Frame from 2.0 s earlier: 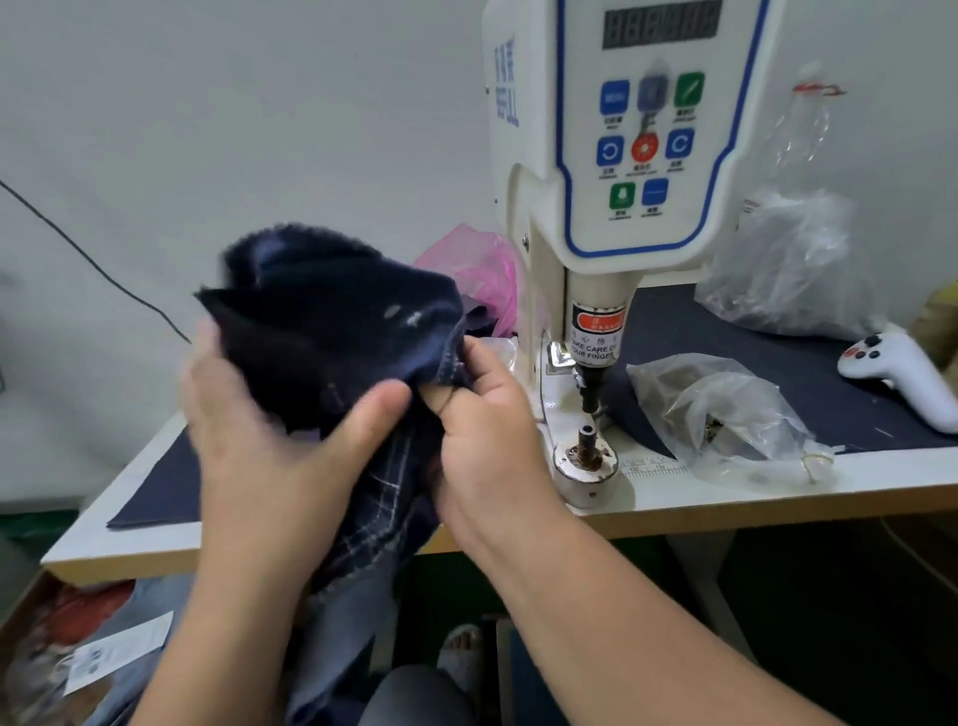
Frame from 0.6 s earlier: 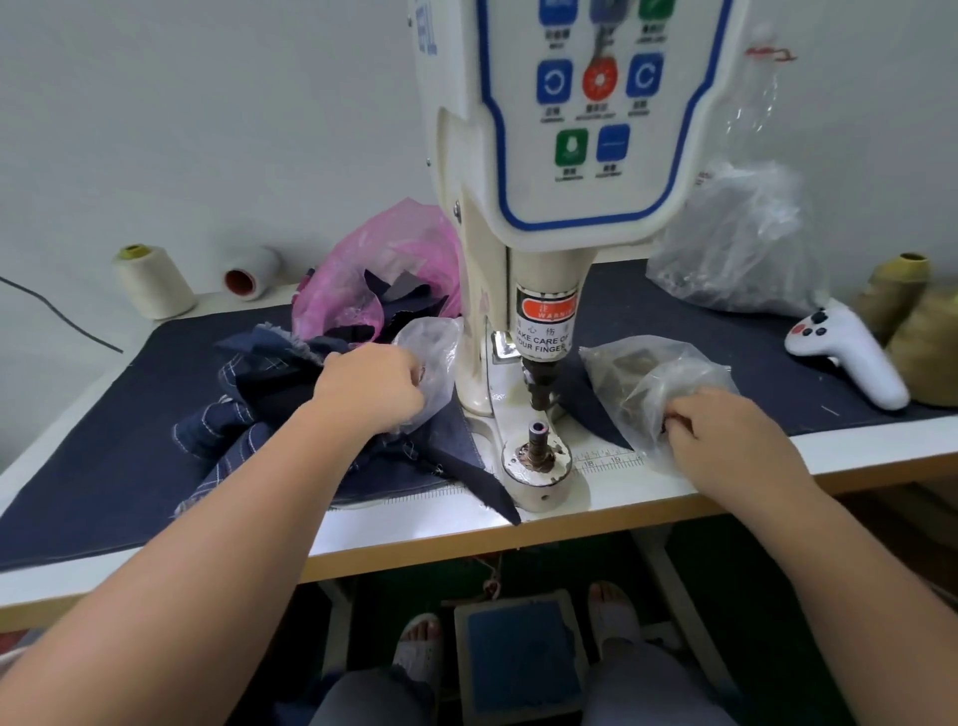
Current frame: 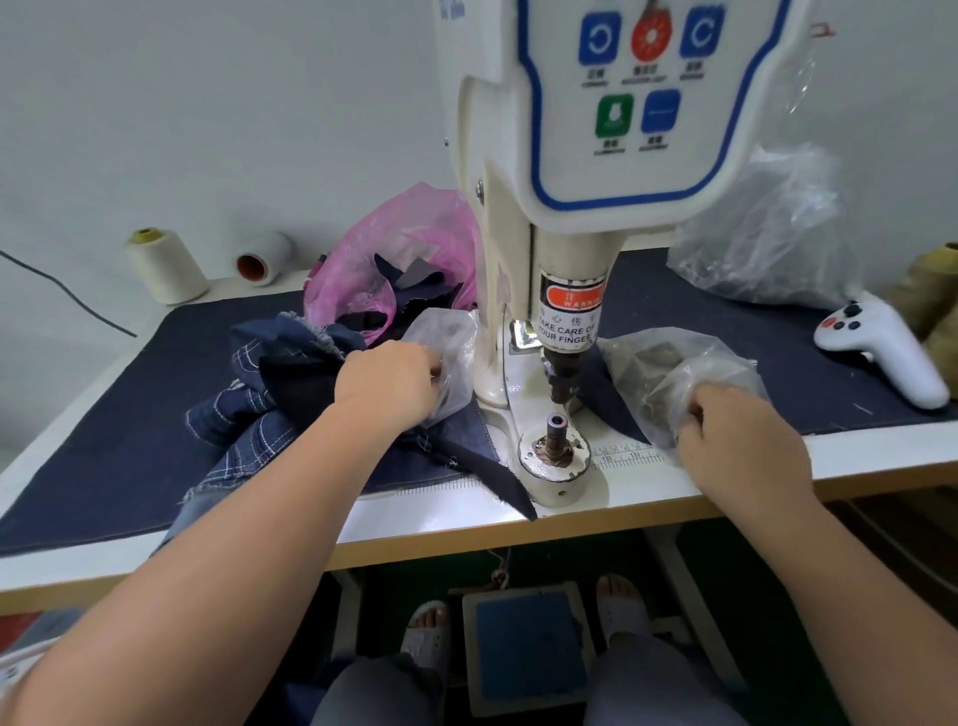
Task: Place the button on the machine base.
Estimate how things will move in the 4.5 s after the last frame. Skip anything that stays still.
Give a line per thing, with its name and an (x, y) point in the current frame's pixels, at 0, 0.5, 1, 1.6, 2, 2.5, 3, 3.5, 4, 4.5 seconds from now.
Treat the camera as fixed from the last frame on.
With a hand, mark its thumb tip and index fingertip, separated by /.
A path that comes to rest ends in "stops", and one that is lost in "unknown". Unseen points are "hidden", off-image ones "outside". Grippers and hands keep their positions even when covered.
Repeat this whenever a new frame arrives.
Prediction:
left hand: (424, 370)/(436, 374) (425, 365)/(435, 375) (414, 374)/(430, 372) (416, 374)/(434, 368) (424, 354)/(426, 357) (530, 385)/(539, 392) (551, 411)/(550, 411) (563, 424)/(567, 379) (561, 420)/(549, 366) (517, 411)/(525, 383)
right hand: (693, 404)/(692, 426) (646, 401)/(639, 402) (622, 419)/(611, 419) (624, 421)/(613, 419) (624, 421)/(613, 420) (625, 422)/(614, 421) (625, 423)/(616, 421) (625, 423)/(616, 420) (627, 424)/(617, 420) (633, 410)/(621, 408)

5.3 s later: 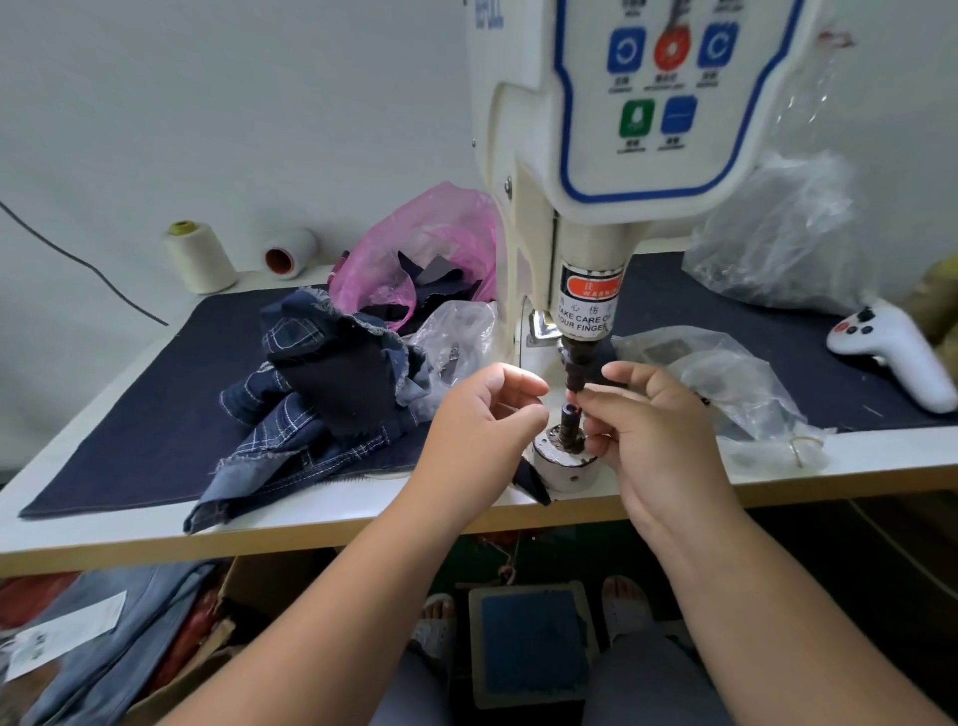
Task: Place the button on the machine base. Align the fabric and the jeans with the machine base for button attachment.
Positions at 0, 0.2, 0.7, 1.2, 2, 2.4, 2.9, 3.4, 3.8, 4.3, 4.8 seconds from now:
dark blue jeans with white stitching: (293, 419) (293, 419) (293, 419) (293, 419) (293, 419) (293, 419) (293, 419) (293, 419) (334, 429) (310, 428) (264, 500)
black fabric scrap: (344, 385) (344, 385) (344, 385) (344, 385) (344, 385) (344, 385) (344, 385) (344, 385) (348, 349) (296, 330) (324, 358)
left hand: (538, 409)/(551, 394) (538, 410)/(549, 398) (541, 414)/(552, 402) (539, 417)/(551, 405) (533, 418)/(545, 407) (528, 418)/(540, 407) (527, 417)/(539, 406) (431, 362)/(442, 347) (386, 358)/(329, 309) (235, 261)/(229, 312) (315, 234)/(322, 220)
right hand: (573, 390)/(600, 367) (570, 391)/(599, 367) (569, 408)/(597, 386) (577, 422)/(592, 396) (591, 405)/(605, 385) (597, 401)/(611, 385) (598, 404)/(612, 388) (608, 416)/(623, 397) (609, 450)/(621, 438) (576, 475)/(586, 471) (488, 482)/(473, 475)

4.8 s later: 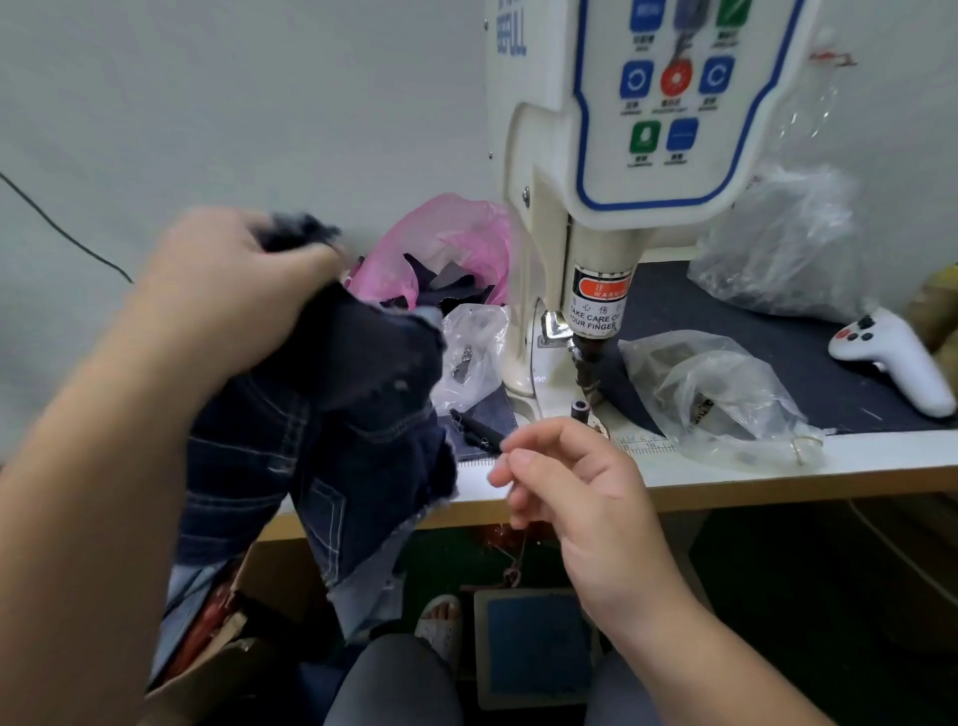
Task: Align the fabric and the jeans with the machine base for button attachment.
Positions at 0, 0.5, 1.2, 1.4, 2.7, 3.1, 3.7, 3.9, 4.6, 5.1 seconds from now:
dark blue jeans with white stitching: (307, 472) (398, 574) (483, 643) (509, 639) (526, 606) (539, 604) (581, 612) (569, 608) (556, 589) (591, 596)
black fabric scrap: (359, 347) (458, 443) (526, 480) (555, 491) (580, 510) (571, 515) (581, 492) (564, 489) (546, 496) (563, 507)
left hand: (352, 237)/(357, 225) (516, 346)/(517, 380) (563, 337)/(582, 371) (575, 332)/(594, 383) (567, 371)/(535, 423) (588, 469)/(583, 466) (561, 435)/(564, 446) (537, 438)/(563, 435) (584, 448)/(578, 449) (577, 470)/(595, 457)
right hand: (504, 466)/(490, 459) (474, 473)/(484, 421) (578, 483)/(557, 449) (635, 442)/(608, 434) (621, 517)/(641, 518) (618, 516)/(635, 508) (614, 478)/(620, 482) (605, 479)/(621, 486) (596, 487)/(608, 439) (618, 482)/(617, 444)

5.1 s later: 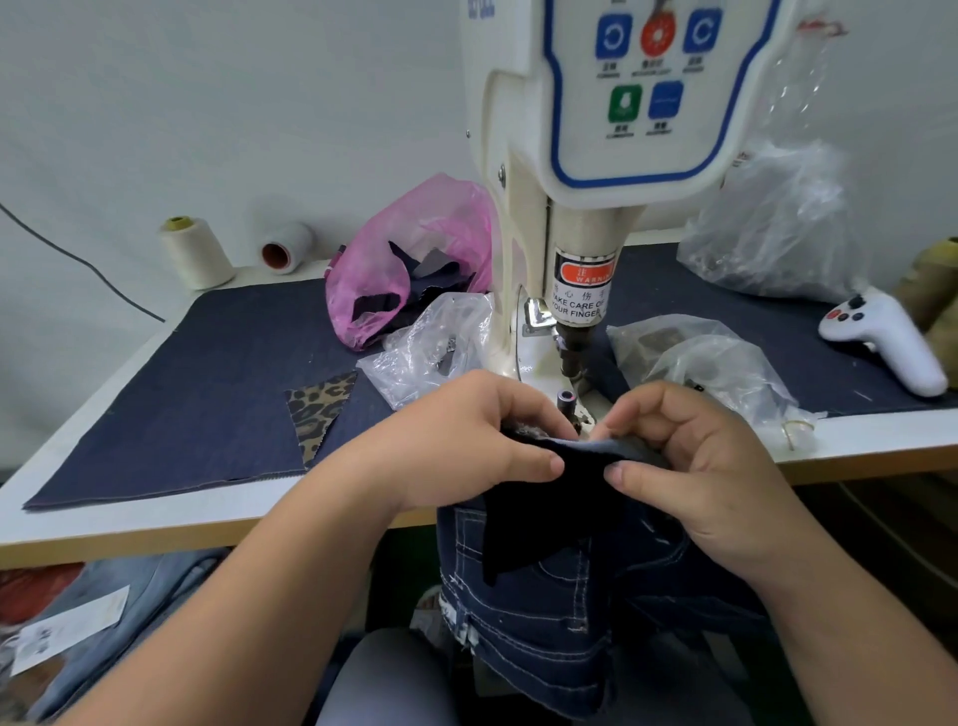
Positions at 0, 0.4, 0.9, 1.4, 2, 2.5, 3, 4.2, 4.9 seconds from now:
dark blue jeans with white stitching: (576, 599) (546, 594) (576, 598) (551, 602) (579, 607) (574, 600) (567, 597) (574, 566) (553, 526)
black fabric scrap: (546, 506) (539, 496) (552, 488) (547, 506) (572, 504) (571, 493) (568, 499) (553, 454) (541, 432)
left hand: (562, 465)/(580, 451) (558, 464)/(563, 437) (551, 444)/(569, 431) (543, 470)/(575, 446) (563, 466)/(570, 468) (561, 447)/(554, 470) (545, 461)/(569, 464) (548, 416)/(542, 425) (532, 403)/(536, 406)
right hand: (604, 476)/(603, 438) (589, 510)/(584, 486) (597, 460)/(599, 447) (614, 489)/(593, 477) (617, 436)/(604, 441) (603, 453)/(609, 465) (605, 450)/(601, 472) (603, 412)/(590, 425) (580, 400)/(582, 405)

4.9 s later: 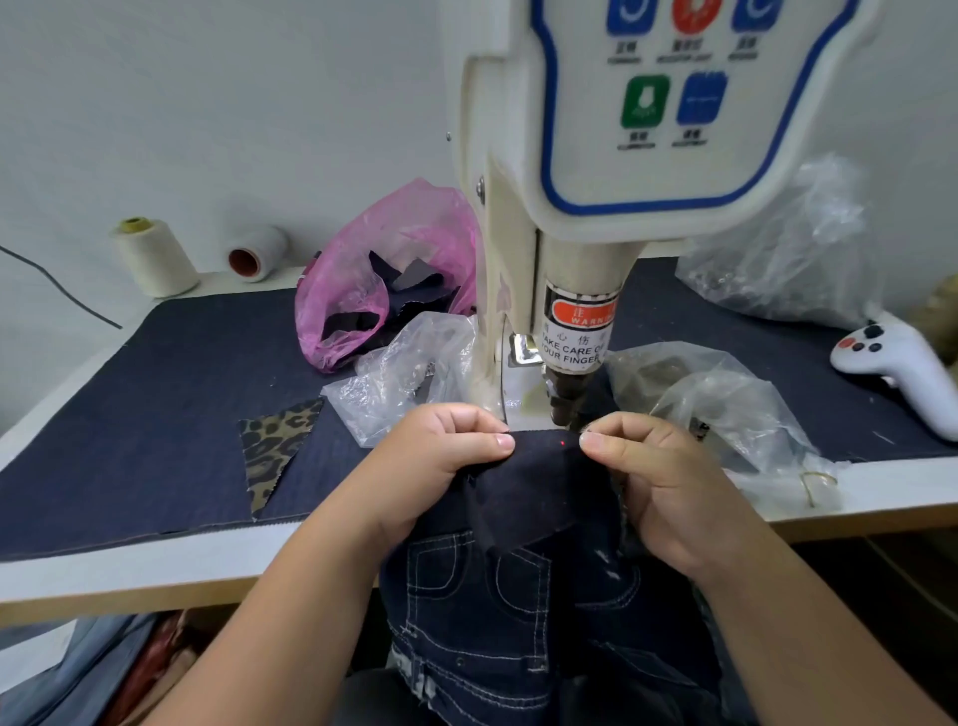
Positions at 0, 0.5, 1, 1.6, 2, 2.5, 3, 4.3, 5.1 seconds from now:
dark blue jeans with white stitching: (539, 606) (547, 616) stops

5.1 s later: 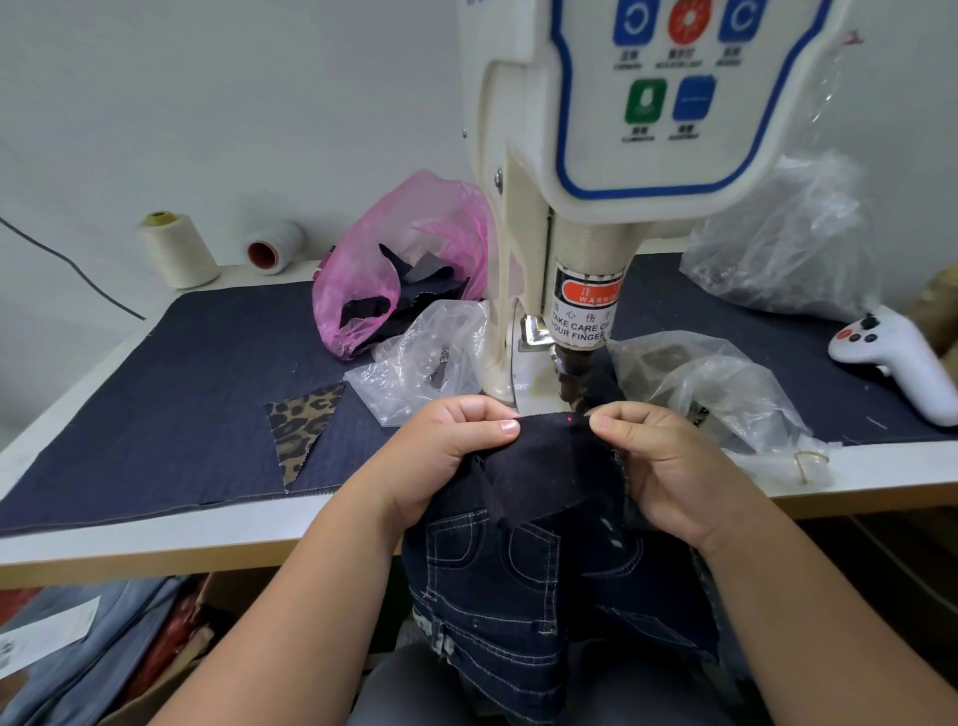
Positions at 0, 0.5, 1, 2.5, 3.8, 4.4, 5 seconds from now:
dark blue jeans with white stitching: (554, 584) (554, 585) (556, 585) outside outside outside outside
black fabric scrap: (542, 466) (542, 465) (541, 466) (537, 595) (543, 516) (451, 457) (536, 516)
small brass button: hidden hidden (565, 419) hidden (551, 447) (553, 459) (555, 473)
left hand: (522, 433)/(524, 435) (522, 433)/(527, 434) (521, 432)/(524, 436) (568, 492)/(569, 539) (548, 491)/(544, 505) (441, 450)/(455, 448) (596, 534)/(592, 485)
right hand: (587, 429)/(576, 436) (589, 429)/(578, 436) (589, 426)/(580, 437) (607, 585)/(596, 598) (617, 549)/(630, 598) (653, 536)/(663, 594) (623, 553)/(654, 611)

